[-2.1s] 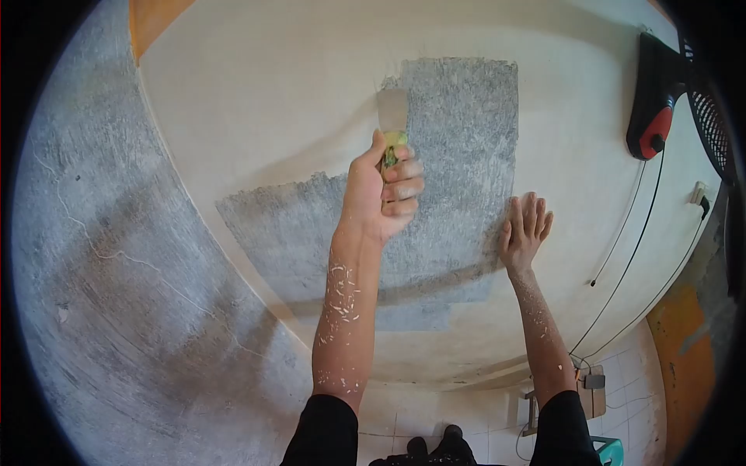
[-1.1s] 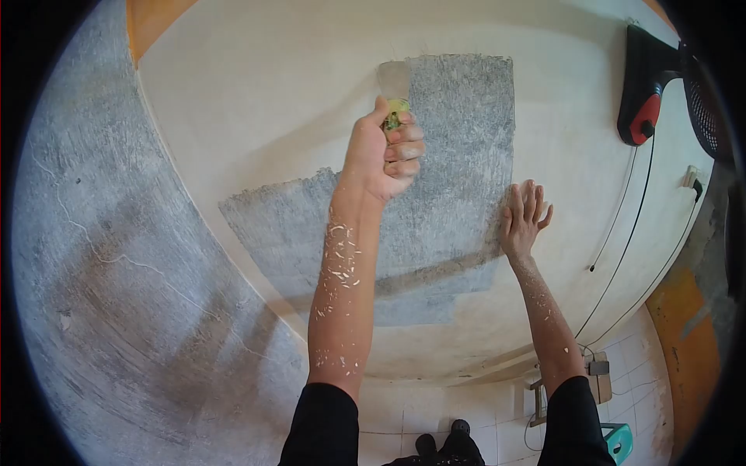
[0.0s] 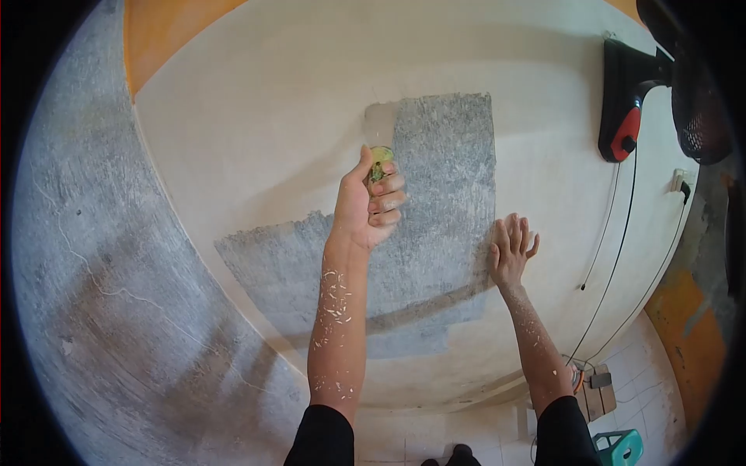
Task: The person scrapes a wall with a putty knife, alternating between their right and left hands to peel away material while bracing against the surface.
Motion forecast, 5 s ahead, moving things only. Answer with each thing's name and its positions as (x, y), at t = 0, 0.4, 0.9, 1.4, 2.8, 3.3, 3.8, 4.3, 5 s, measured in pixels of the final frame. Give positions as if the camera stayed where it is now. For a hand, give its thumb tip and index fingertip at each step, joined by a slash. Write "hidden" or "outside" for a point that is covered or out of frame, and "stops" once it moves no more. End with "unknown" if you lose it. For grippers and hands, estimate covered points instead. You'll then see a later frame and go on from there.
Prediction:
putty knife with yellow-green handle: (380, 148) (382, 298) (383, 264) (381, 253) (370, 223) (376, 249) (378, 239) (373, 230) (377, 227)
left hand: (363, 147)/(378, 171) (374, 303)/(394, 310) (370, 272)/(391, 283) (370, 260)/(383, 272) (355, 226)/(374, 247) (363, 253)/(378, 272) (363, 241)/(382, 260) (359, 233)/(379, 253) (363, 230)/(383, 248)
right hand: (494, 241)/(502, 218) (489, 249)/(502, 222) (478, 291)/(492, 265) (471, 289)/(493, 265) (466, 290)/(489, 268) (461, 292)/(491, 272) stops

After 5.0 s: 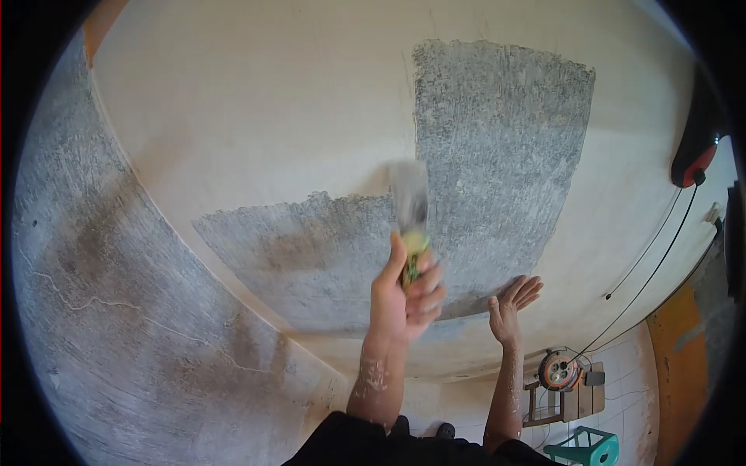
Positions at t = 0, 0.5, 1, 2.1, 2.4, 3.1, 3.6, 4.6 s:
putty knife with yellow-green handle: (413, 231) (404, 249) (401, 249) (402, 222) (397, 232) (401, 241) (401, 214) (413, 179)
left hand: (391, 231)/(421, 266) (386, 251)/(403, 286) (384, 245)/(401, 281) (379, 223)/(403, 262) (377, 236)/(398, 273) (377, 245)/(403, 278) (376, 211)/(405, 252) (388, 182)/(421, 222)

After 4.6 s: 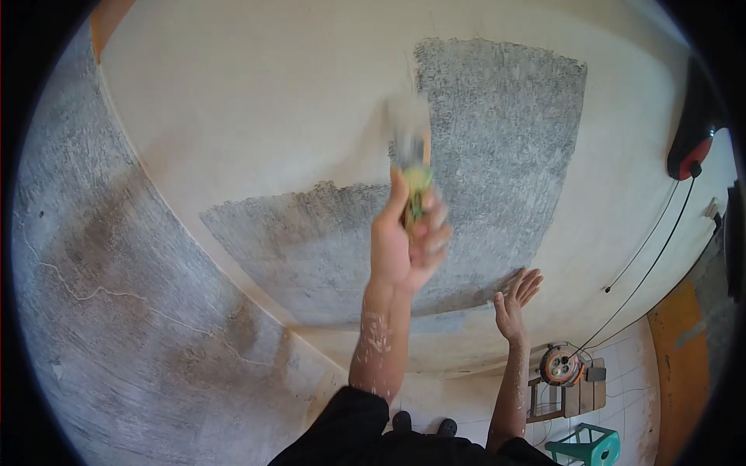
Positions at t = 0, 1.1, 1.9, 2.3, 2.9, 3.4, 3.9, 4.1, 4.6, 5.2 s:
putty knife with yellow-green handle: (415, 167) (413, 208) (415, 153) (410, 152) (425, 246) (429, 206) (427, 203) (426, 201) (426, 143) (404, 119)
left hand: (391, 170)/(423, 206) (393, 210)/(416, 244) (387, 154)/(422, 196) (384, 163)/(418, 200) (408, 252)/(438, 260) (335, 286)/(351, 292) (246, 270)/(257, 276) (256, 266)/(267, 272) (282, 273)/(292, 277) (274, 266)/(267, 252)
right hand: (496, 293)/(524, 269) (495, 290)/(526, 268) (499, 290)/(526, 267) (498, 294)/(525, 272) (414, 289)/(435, 255) (420, 243)/(423, 204) (413, 230)/(418, 192) (415, 226)/(418, 186) (413, 175)/(418, 134) (399, 152)/(397, 111)

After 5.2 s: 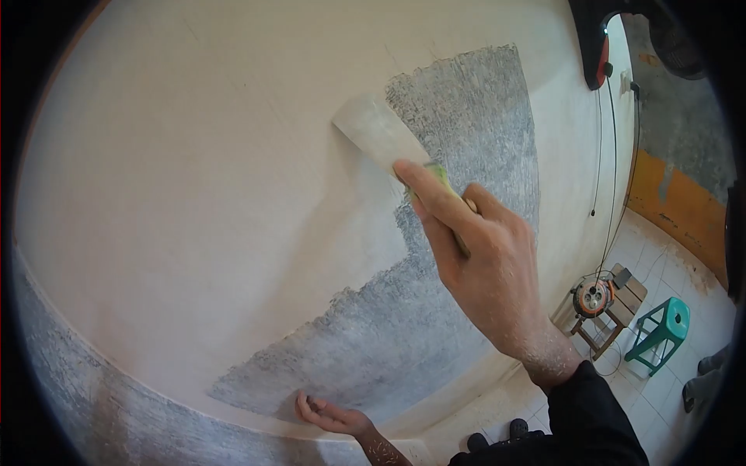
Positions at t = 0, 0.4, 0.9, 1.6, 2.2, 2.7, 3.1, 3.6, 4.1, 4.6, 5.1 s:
putty knife with yellow-green handle: (422, 175) (427, 185) (465, 253) (480, 245) (471, 236) (468, 238) (458, 243) (463, 250) (473, 251) (474, 244) (461, 238)
left hand: (319, 401)/(300, 391) (321, 405)/(308, 394) (320, 405)/(312, 394) (322, 404)/(317, 394) (324, 404)/(320, 394) (325, 408)/(326, 400) (330, 410)/(331, 402) stops
right hand: (431, 215)/(413, 169) (443, 229)/(423, 187) (469, 286)/(458, 250) (474, 271)/(492, 264) (464, 262)/(496, 267) (461, 262)/(493, 270) (449, 259)/(478, 269) (453, 269)/(483, 284) (458, 259)/(486, 270) (462, 248)/(490, 262) (448, 241)/(480, 259)

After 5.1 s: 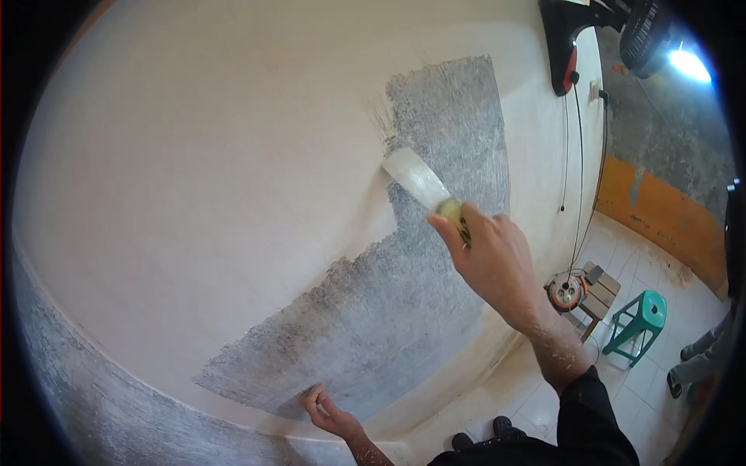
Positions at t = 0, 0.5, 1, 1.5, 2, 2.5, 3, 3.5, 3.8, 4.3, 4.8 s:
putty knife with yellow-green handle: (445, 206) (437, 198) (444, 197) (442, 186) (446, 174) (442, 164) (445, 179) (420, 141) (435, 169) (453, 180) (456, 175)
right hand: (435, 207)/(461, 227) (425, 204)/(454, 223) (437, 210)/(460, 236) (433, 197)/(465, 219) (432, 192)/(459, 219) (434, 173)/(463, 203) (437, 188)/(468, 213) (414, 162)/(440, 192) (420, 169)/(449, 197) (440, 188)/(471, 206) (440, 177)/(470, 200)

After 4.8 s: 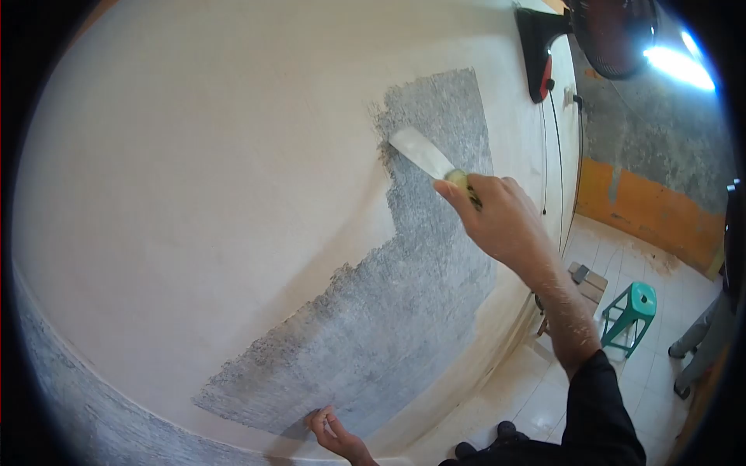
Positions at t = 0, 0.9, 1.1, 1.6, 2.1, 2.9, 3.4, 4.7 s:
putty knife with yellow-green handle: (452, 177) (449, 170) (447, 156) (439, 165) (435, 168) (433, 172) (452, 189) (438, 150)
left hand: (331, 414)/(334, 410) (331, 417)/(330, 410) (333, 414)/(333, 408) (331, 419)/(333, 414) (332, 418)/(333, 413) (334, 423)/(332, 416) (367, 406)/(366, 401) (455, 169)/(427, 153)
right hand: (440, 178)/(465, 201) (437, 173)/(460, 197) (440, 158)/(463, 186) (434, 173)/(458, 204) (430, 173)/(451, 204) (424, 174)/(448, 211) (443, 194)/(458, 218) (502, 243)/(508, 217)

